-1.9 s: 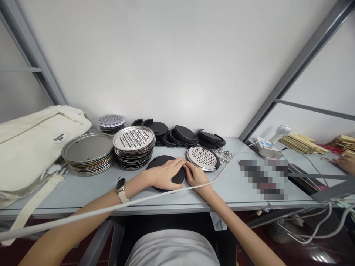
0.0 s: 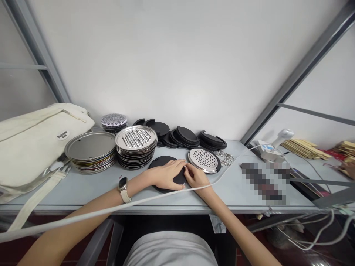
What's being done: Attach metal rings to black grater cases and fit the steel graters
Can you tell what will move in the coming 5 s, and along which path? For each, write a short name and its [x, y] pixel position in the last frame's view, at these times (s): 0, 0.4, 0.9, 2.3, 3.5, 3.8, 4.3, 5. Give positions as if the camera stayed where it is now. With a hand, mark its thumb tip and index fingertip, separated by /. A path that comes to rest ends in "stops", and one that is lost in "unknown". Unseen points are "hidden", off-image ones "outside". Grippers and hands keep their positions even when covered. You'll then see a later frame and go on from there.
left hand: [184, 188]/[189, 165] [184, 189]/[189, 165] [184, 189]/[189, 166] [185, 188]/[188, 165] [185, 188]/[188, 166] [185, 188]/[188, 166] [184, 185]/[189, 168] [185, 181]/[187, 159]

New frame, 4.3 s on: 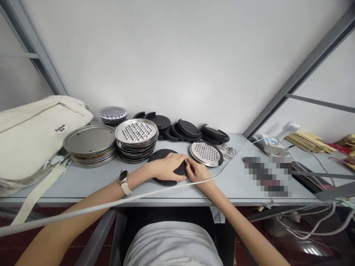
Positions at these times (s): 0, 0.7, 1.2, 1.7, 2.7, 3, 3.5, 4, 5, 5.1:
left hand: [185, 179]/[191, 161] [187, 174]/[189, 153] [185, 170]/[193, 156] [184, 165]/[192, 158] [184, 165]/[187, 164] stops

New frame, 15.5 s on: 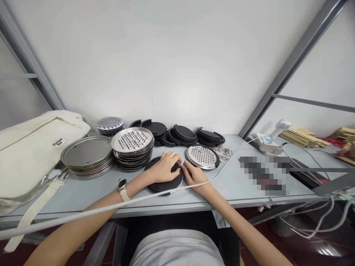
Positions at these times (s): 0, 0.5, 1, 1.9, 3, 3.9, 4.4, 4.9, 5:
left hand: [179, 168]/[181, 166] [179, 168]/[179, 167] [178, 168]/[173, 168] [184, 168]/[179, 170] [184, 169]/[176, 170] [184, 170]/[186, 166] [184, 168]/[185, 166] stops

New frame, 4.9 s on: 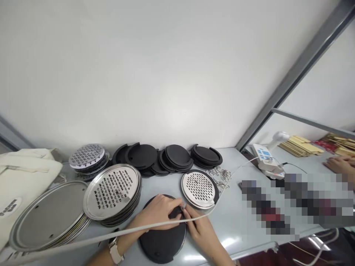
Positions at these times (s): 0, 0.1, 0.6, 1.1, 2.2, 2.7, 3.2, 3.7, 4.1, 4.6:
right hand: [185, 214]/[181, 218] [185, 214]/[182, 220] [185, 214]/[180, 217] [185, 219]/[183, 222] [185, 218]/[187, 226] stops

